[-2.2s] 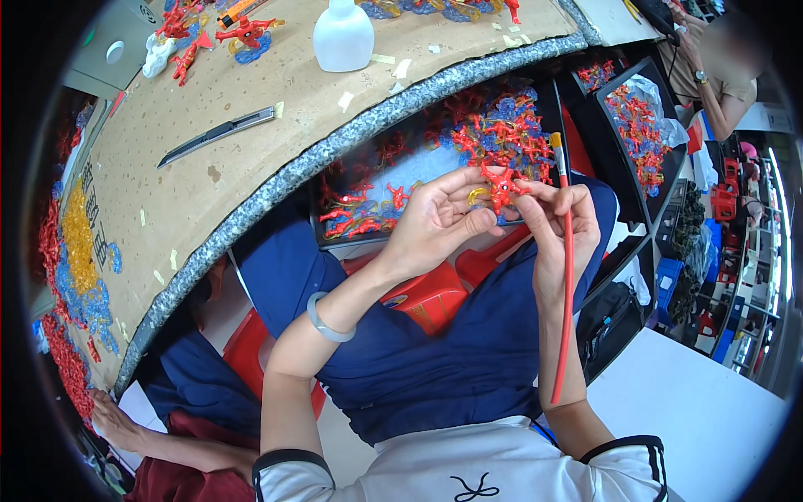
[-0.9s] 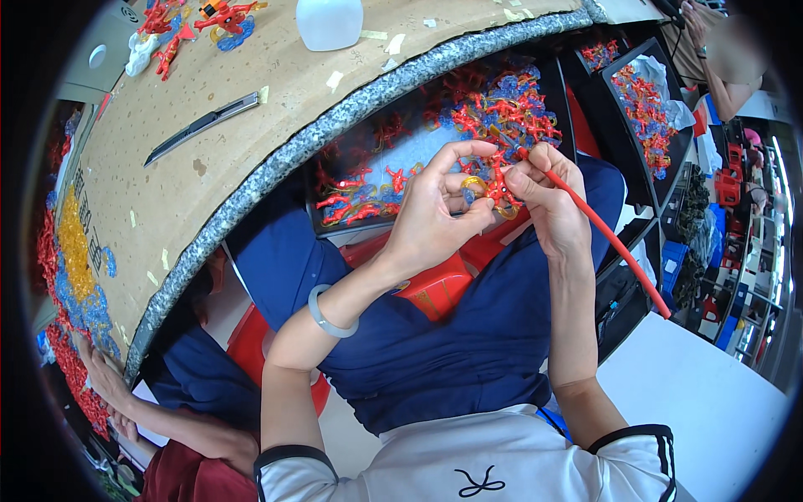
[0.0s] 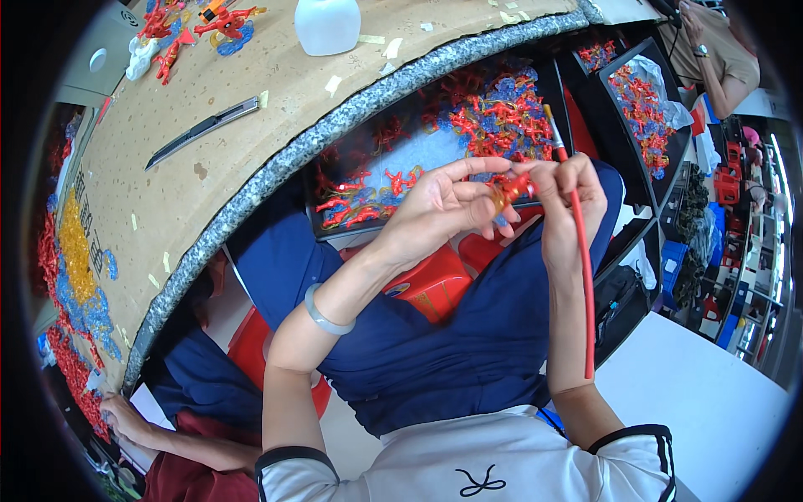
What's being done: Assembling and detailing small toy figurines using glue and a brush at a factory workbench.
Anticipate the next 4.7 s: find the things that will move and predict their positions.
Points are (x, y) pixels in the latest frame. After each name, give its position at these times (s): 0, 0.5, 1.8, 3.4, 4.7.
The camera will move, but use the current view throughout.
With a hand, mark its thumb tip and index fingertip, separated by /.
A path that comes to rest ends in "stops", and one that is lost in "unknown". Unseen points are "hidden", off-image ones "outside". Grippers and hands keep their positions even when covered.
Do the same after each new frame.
red-handled paintbrush: (581, 232) (567, 238) (556, 237) (594, 250) (473, 147)
left hand: (498, 202)/(507, 166) (506, 210)/(500, 159) (512, 226)/(490, 155) unknown
right hand: (531, 170)/(560, 182) (525, 180)/(557, 193) (527, 178)/(551, 193) (602, 191)/(602, 180) (466, 122)/(487, 111)

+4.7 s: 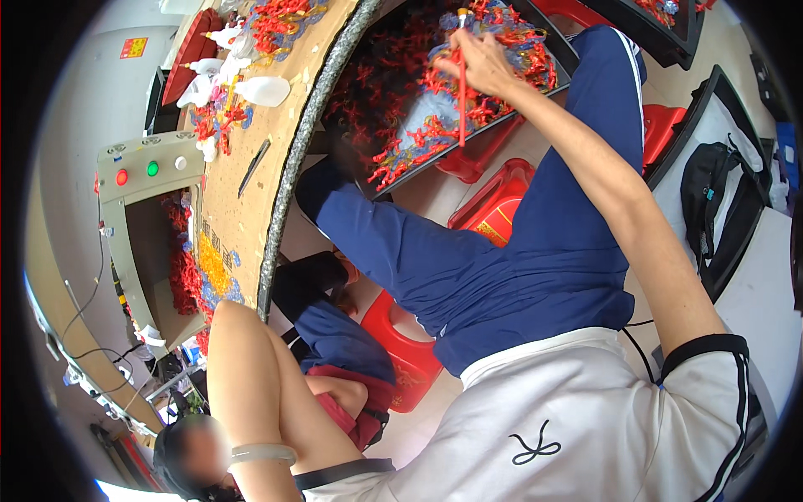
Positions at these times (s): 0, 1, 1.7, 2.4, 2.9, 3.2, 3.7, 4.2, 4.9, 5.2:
red-handled paintbrush: (463, 82) (495, 50) (470, 78) (458, 21) (487, 27) (480, 27) (478, 13) outside outside (484, 57)
red toy figurine with blue and yellow base: hidden hidden (411, 79) (408, 82) (421, 87) (419, 90) (429, 87) (436, 94) (429, 90) (425, 86)
left hand: (221, 457)/(222, 470) (423, 92)/(417, 78) (407, 90)/(402, 97) (428, 92)/(402, 90) (439, 99)/(414, 96) (439, 97)/(411, 95) (447, 100)/(421, 93) (449, 107)/(428, 98) (429, 102)/(425, 92) (427, 99)/(421, 88)
right hand: (438, 68)/(456, 47) (437, 32)/(456, 40) (421, 72)/(440, 61) (430, 38)/(426, 53) (426, 69)/(437, 72) (427, 59)/(434, 63) (432, 53)/(434, 59) (444, 47)/(452, 50) (438, 35)/(447, 45) (436, 71)/(432, 63)

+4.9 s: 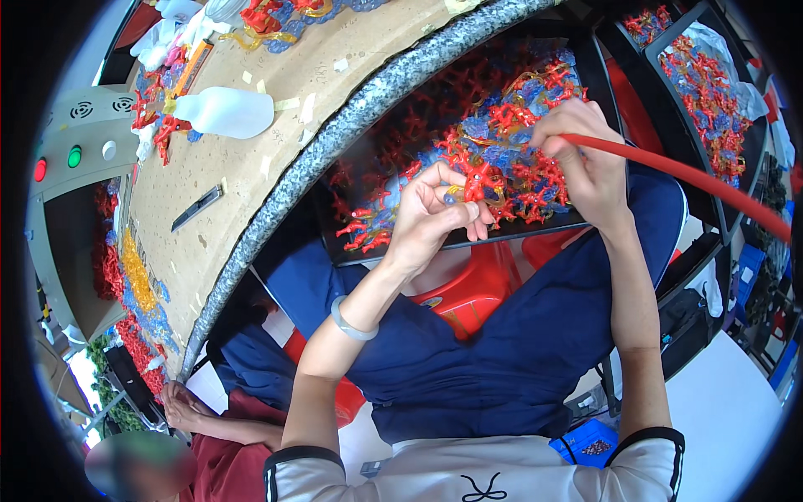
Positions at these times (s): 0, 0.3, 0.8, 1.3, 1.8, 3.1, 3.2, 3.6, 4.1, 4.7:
red-handled paintbrush: (652, 159) (573, 196) (573, 202) (570, 182) (561, 193) (611, 166) (612, 183) (612, 167) (619, 180) (595, 171)
red toy figurine with blue and yellow base: (476, 183) (473, 175) (472, 173) (477, 166) (467, 159) (462, 182) (464, 180) (468, 180) (472, 180) (466, 171)
left hand: (470, 203)/(468, 182) (469, 197)/(466, 174) (476, 198)/(468, 176) (451, 174)/(477, 157) (479, 190)/(451, 142) (468, 197)/(447, 162) (469, 198)/(449, 161) (472, 200)/(448, 160) (475, 205)/(455, 164) (467, 187)/(441, 149)
right hand: (545, 142)/(538, 149) (501, 171)/(502, 158) (495, 167)/(522, 166) (502, 156)/(527, 154) (492, 163)/(515, 157) (493, 193)/(495, 188) (501, 195)/(502, 189) (501, 192)/(502, 192) (509, 173)/(510, 172) (522, 142)/(513, 144)

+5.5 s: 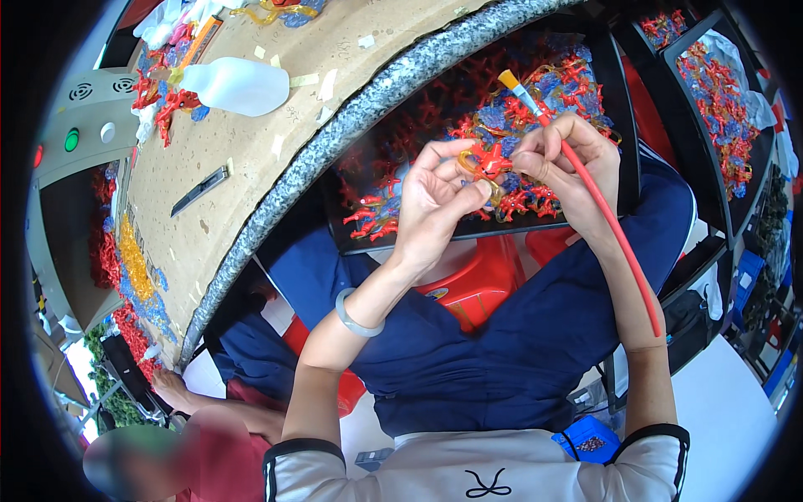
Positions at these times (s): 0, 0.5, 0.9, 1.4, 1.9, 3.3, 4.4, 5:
red-handled paintbrush: (595, 191) (614, 180) (624, 173) (596, 169) (577, 179) (639, 175) (578, 171) (575, 169)
red toy figurine with blue and yellow base: (489, 164) (501, 179) (503, 179) (502, 172) (502, 178) (477, 157) (490, 168) (498, 174)
left hand: (485, 186)/(474, 144) (495, 195)/(485, 154) (498, 196)/(491, 156) (478, 175)/(492, 151) (479, 177)/(495, 163) (491, 189)/(473, 145) (494, 196)/(492, 159) (506, 212)/(498, 160)
right hand: (519, 155)/(546, 157) (510, 156)/(542, 153) (515, 158)/(549, 155) (526, 151)/(552, 148) (505, 170)/(536, 157) (544, 184)/(537, 160) (502, 166)/(504, 146) (507, 174)/(526, 155)

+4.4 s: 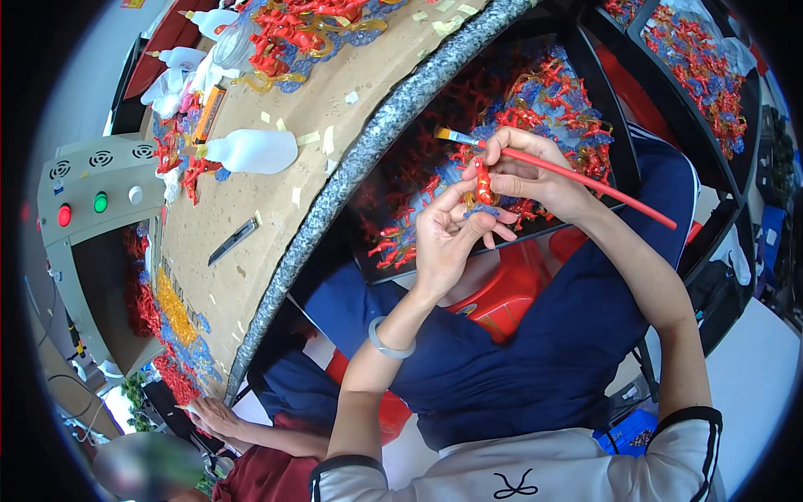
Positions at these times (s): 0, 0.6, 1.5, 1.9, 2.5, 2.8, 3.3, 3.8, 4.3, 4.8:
red-handled paintbrush: (562, 171) (560, 170) (556, 204) (559, 190) (567, 182) (584, 179) (595, 175) (575, 163) (589, 122) (608, 132)
red toy figurine with blue and yellow base: (483, 186) (492, 189) (453, 187) (465, 170) (468, 192) (482, 194) (487, 196) (484, 199) (482, 195) (481, 188)
left hand: (489, 211)/(486, 177) (505, 223)/(491, 177) (481, 203)/(436, 174) (455, 188)/(449, 161) (466, 191)/(473, 176) (485, 197)/(491, 185) (487, 203)/(493, 191) (480, 203)/(487, 186) (475, 191)/(490, 184) (472, 185)/(481, 172)
right hand: (493, 182)/(491, 163) (498, 188)/(513, 167) (478, 214)/(497, 177) (495, 194)/(510, 158) (491, 184)/(519, 170) (500, 195)/(524, 172) (503, 198)/(526, 175) (499, 191)/(521, 177) (535, 171)/(520, 179) (531, 180)/(526, 177)

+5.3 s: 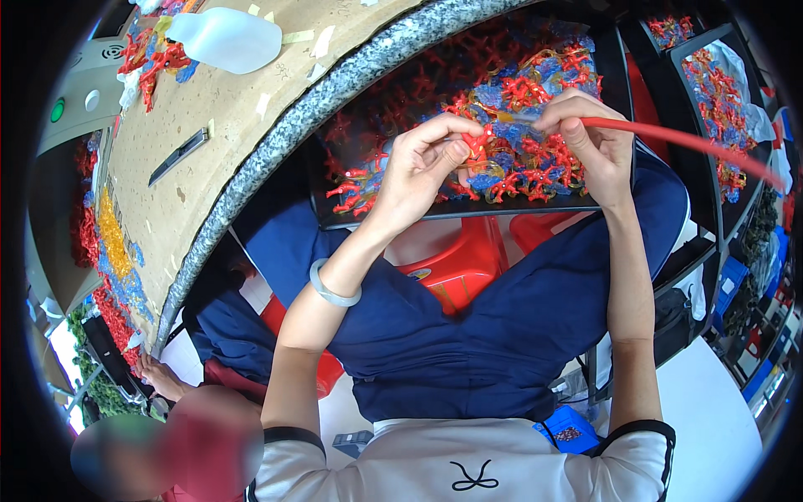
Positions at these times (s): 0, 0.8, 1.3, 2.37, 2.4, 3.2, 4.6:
red-handled paintbrush: (646, 129) (573, 156) (571, 153) (568, 158) (568, 158) (550, 160) (584, 129)
red toy figurine with blue and yellow base: (477, 148) (479, 157) (477, 154) (488, 178) (488, 178) (470, 182) hidden
left hand: (470, 143)/(482, 131) (467, 138)/(478, 129) (463, 132)/(478, 126) (479, 157)/(497, 168) (479, 157)/(497, 168) (459, 163)/(494, 172) (419, 206)/(420, 183)
right hand: (551, 125)/(539, 128) (502, 145)/(513, 136) (503, 145)/(515, 136) (496, 162)/(514, 147) (497, 162)/(514, 148) (486, 164)/(499, 157) (502, 102)/(506, 104)

